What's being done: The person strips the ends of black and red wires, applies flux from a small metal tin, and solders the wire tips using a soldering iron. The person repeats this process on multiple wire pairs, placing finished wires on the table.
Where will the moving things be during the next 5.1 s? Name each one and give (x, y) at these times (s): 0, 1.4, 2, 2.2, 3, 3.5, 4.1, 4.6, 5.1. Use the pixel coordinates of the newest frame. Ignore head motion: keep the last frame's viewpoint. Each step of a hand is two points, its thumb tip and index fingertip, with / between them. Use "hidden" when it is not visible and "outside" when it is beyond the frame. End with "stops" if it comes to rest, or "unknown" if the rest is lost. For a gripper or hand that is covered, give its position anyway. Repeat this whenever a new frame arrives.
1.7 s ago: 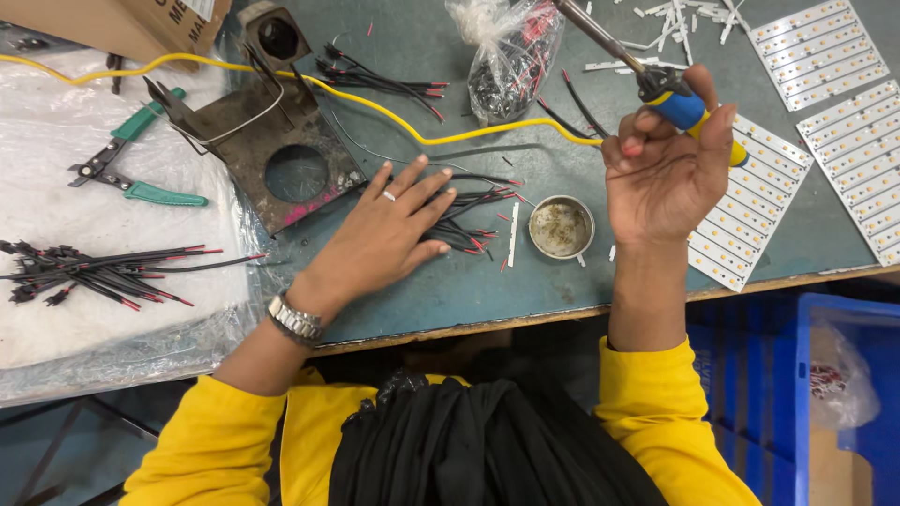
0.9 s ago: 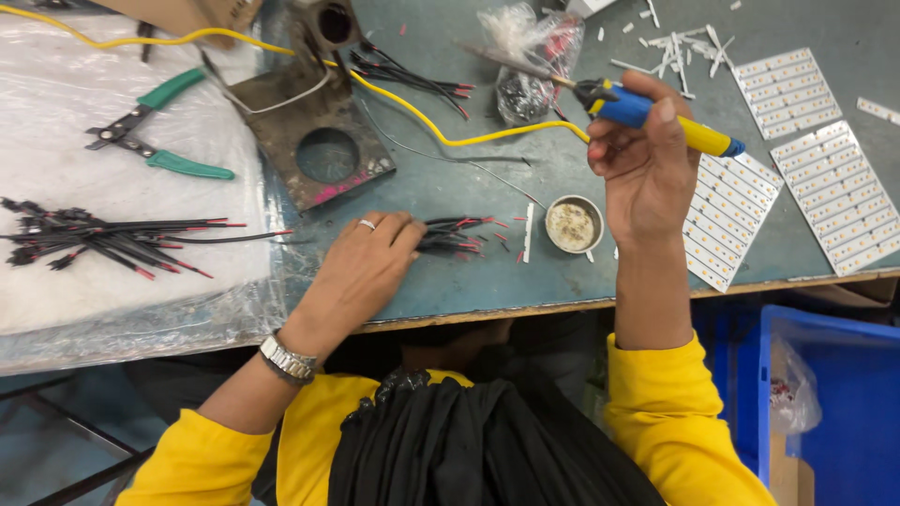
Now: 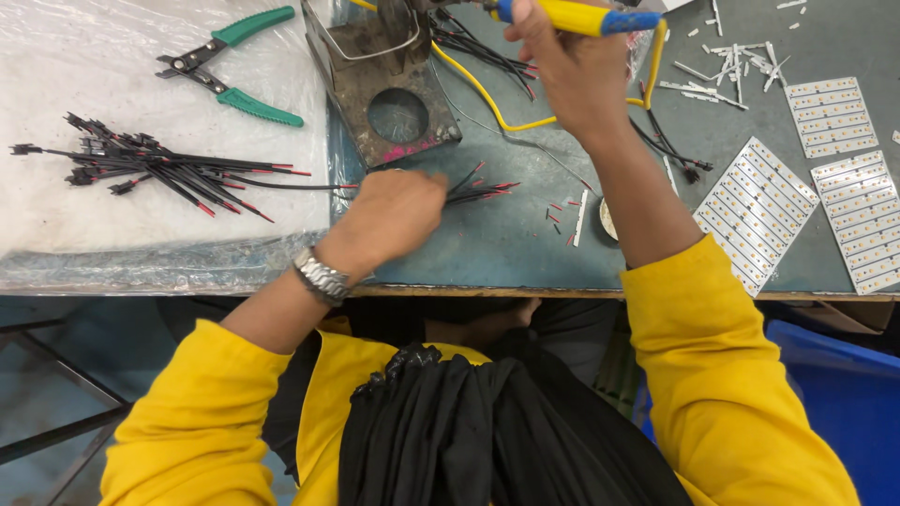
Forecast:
blue and yellow soldering iron: (541, 13) (507, 30) stops
bunch of black wires with red tips: (443, 194) (426, 145) (472, 254) (471, 257) (485, 254) (479, 252) (478, 254) stops
left hand: (430, 202)/(428, 194) (419, 168)/(414, 152) (479, 267)/(486, 280) (481, 266)/(484, 276) (486, 264)/(500, 254) (486, 257)/(502, 247) (487, 253)/(499, 235) (483, 245)/(494, 233) (483, 246)/(493, 235)
right hand: (518, 1)/(516, 0) (563, 195)/(554, 158) (489, 240)/(473, 220) (483, 248)/(465, 230) (509, 237)/(522, 186) (522, 239)/(543, 176) (503, 236)/(488, 225) (495, 239)/(489, 231) (494, 236)/(479, 231)

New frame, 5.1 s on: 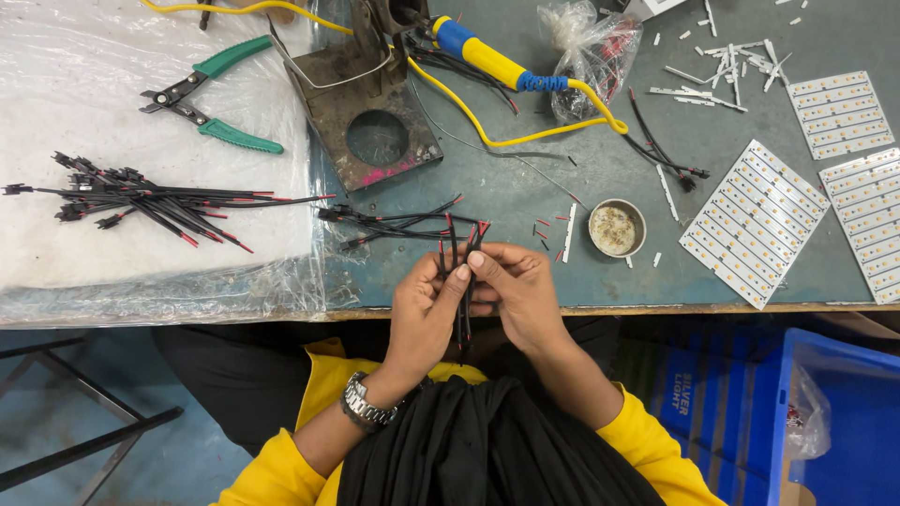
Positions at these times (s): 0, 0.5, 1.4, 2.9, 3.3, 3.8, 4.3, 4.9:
bunch of black wires with red tips: (463, 281) (460, 280) (458, 291) (466, 288) (471, 279) (491, 286) (490, 288) (483, 291)
left hand: (465, 268)/(477, 255) (466, 272)/(473, 269) (462, 267)/(474, 260) (464, 273)/(484, 264) (462, 273)/(472, 267) (472, 296)/(477, 298) (468, 298)/(470, 278) (483, 272)/(485, 251)
right hand: (478, 256)/(464, 250) (485, 256)/(463, 252) (478, 256)/(466, 260) (488, 250)/(475, 252) (501, 245)/(489, 243) (511, 242)/(497, 245) (517, 244)/(506, 251) (509, 248)/(497, 250)

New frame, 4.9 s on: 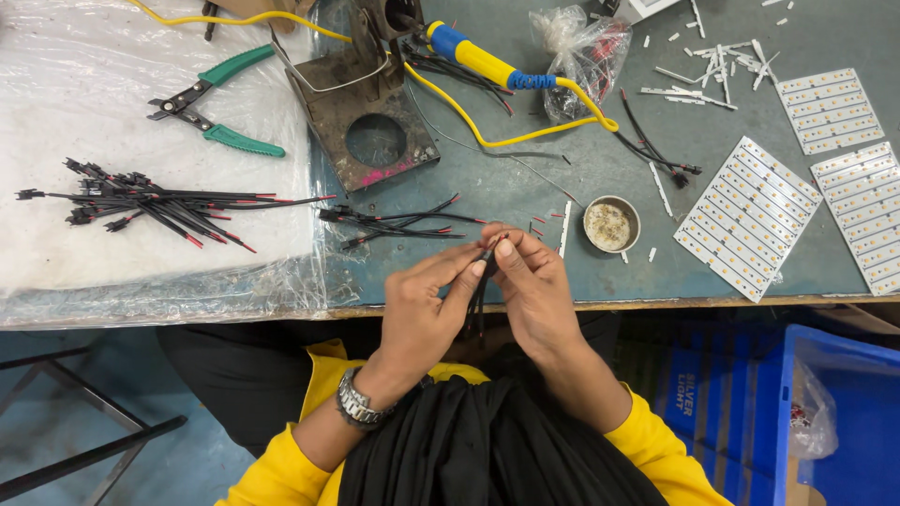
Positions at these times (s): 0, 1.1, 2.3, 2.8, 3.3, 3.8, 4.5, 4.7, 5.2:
bunch of black wires with red tips: (480, 285) (474, 279) (511, 281) (511, 282) (505, 282) (495, 279) (484, 280) stops
left hand: (479, 265)/(480, 246) (486, 278)/(493, 288) (513, 287)/(512, 301) (525, 282)/(532, 289) (516, 283)/(526, 280) (509, 281)/(516, 286) (508, 277)/(509, 282) (505, 277)/(507, 283) (504, 274)/(504, 289)
right hand: (505, 244)/(493, 246) (492, 263)/(471, 256) (533, 272)/(507, 274) (544, 281)/(537, 266) (536, 277)/(531, 271) (530, 277)/(524, 267) (526, 267)/(521, 268) (530, 268)/(523, 266) (635, 254)/(684, 223)

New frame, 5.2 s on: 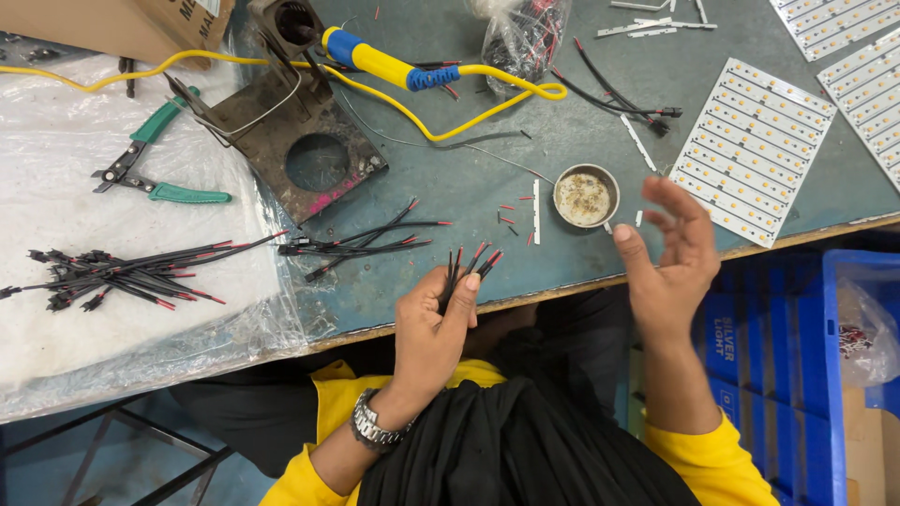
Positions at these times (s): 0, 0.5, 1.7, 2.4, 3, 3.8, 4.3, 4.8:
bunch of black wires with red tips: (454, 285) (452, 282) (451, 299) (458, 307) (452, 306) stops
small round metal flux tin: (585, 197) (585, 197) (545, 267) (540, 270) (536, 275) (544, 269) stops
left hand: (472, 278)/(478, 291) (474, 278)/(473, 297) (477, 285)/(457, 306) (480, 301)/(460, 302) (475, 299)/(457, 308) stops
right hand: (613, 227)/(663, 181) (563, 246)/(631, 158) (531, 293)/(581, 253) (529, 293)/(576, 262) (528, 295)/(572, 271) (533, 290)/(583, 265) (530, 295)/(576, 272) (532, 289)/(580, 261)

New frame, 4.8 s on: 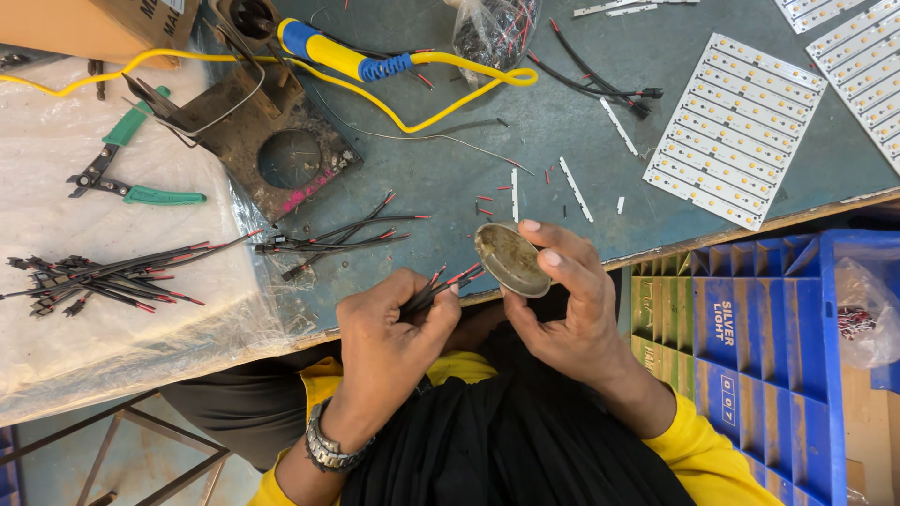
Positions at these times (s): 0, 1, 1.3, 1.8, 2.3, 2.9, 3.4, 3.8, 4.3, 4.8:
bunch of black wires with red tips: (423, 298) (415, 296) (414, 295) (414, 298) (406, 295) (409, 288) stops
small round metal flux tin: (513, 260) (505, 274) (508, 270) (511, 260) (504, 267) (501, 270) (500, 271) (498, 272) stops
left hand: (447, 289)/(430, 301) (439, 290)/(412, 311) (439, 289)/(411, 310) (442, 291)/(414, 312) (430, 291)/(398, 311) (439, 281)/(396, 306) stops
right hand: (507, 281)/(544, 253) (502, 292)/(538, 274) (504, 287)/(540, 268) (507, 283)/(552, 251) (501, 291)/(540, 257) (497, 293)/(535, 262) (500, 292)/(536, 262) (497, 294)/(529, 262) (494, 295)/(525, 268) (493, 295)/(523, 268)

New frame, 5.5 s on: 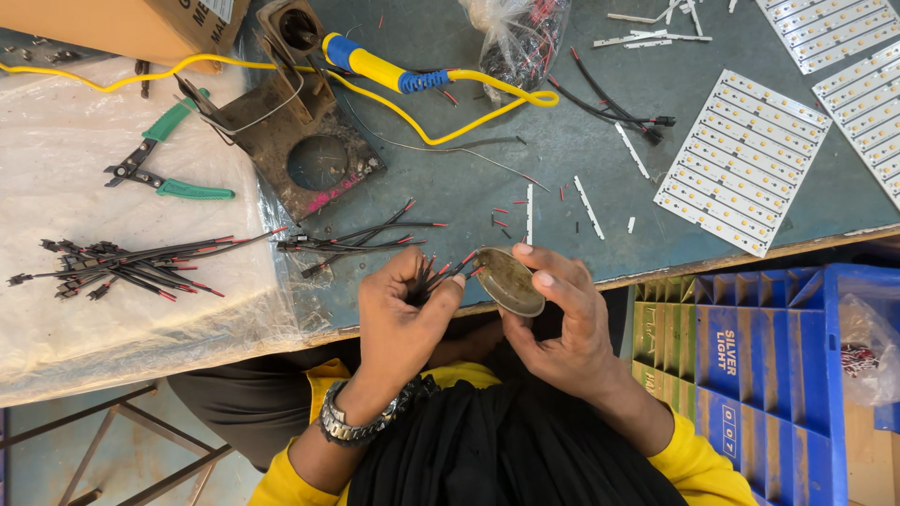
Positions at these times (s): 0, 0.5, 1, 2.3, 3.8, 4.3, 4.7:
bunch of black wires with red tips: (425, 285) (422, 288) (420, 297) (427, 300) (425, 291) (435, 291) (431, 306)
small round metal flux tin: (509, 282) (518, 271) (524, 271) (518, 273) (556, 248) (557, 245) (550, 250)
left hand: (456, 278)/(416, 301) (454, 284)/(415, 306) (452, 291)/(430, 313) (451, 296)/(424, 311) (446, 293)/(435, 302) (437, 288)/(438, 297) (451, 298)/(437, 318)
right hand: (509, 301)/(542, 276) (513, 296)/(552, 259) (514, 298)/(564, 256) (507, 301)/(557, 258) (541, 297)/(614, 194) (542, 292)/(616, 191) (540, 295)/(606, 212)

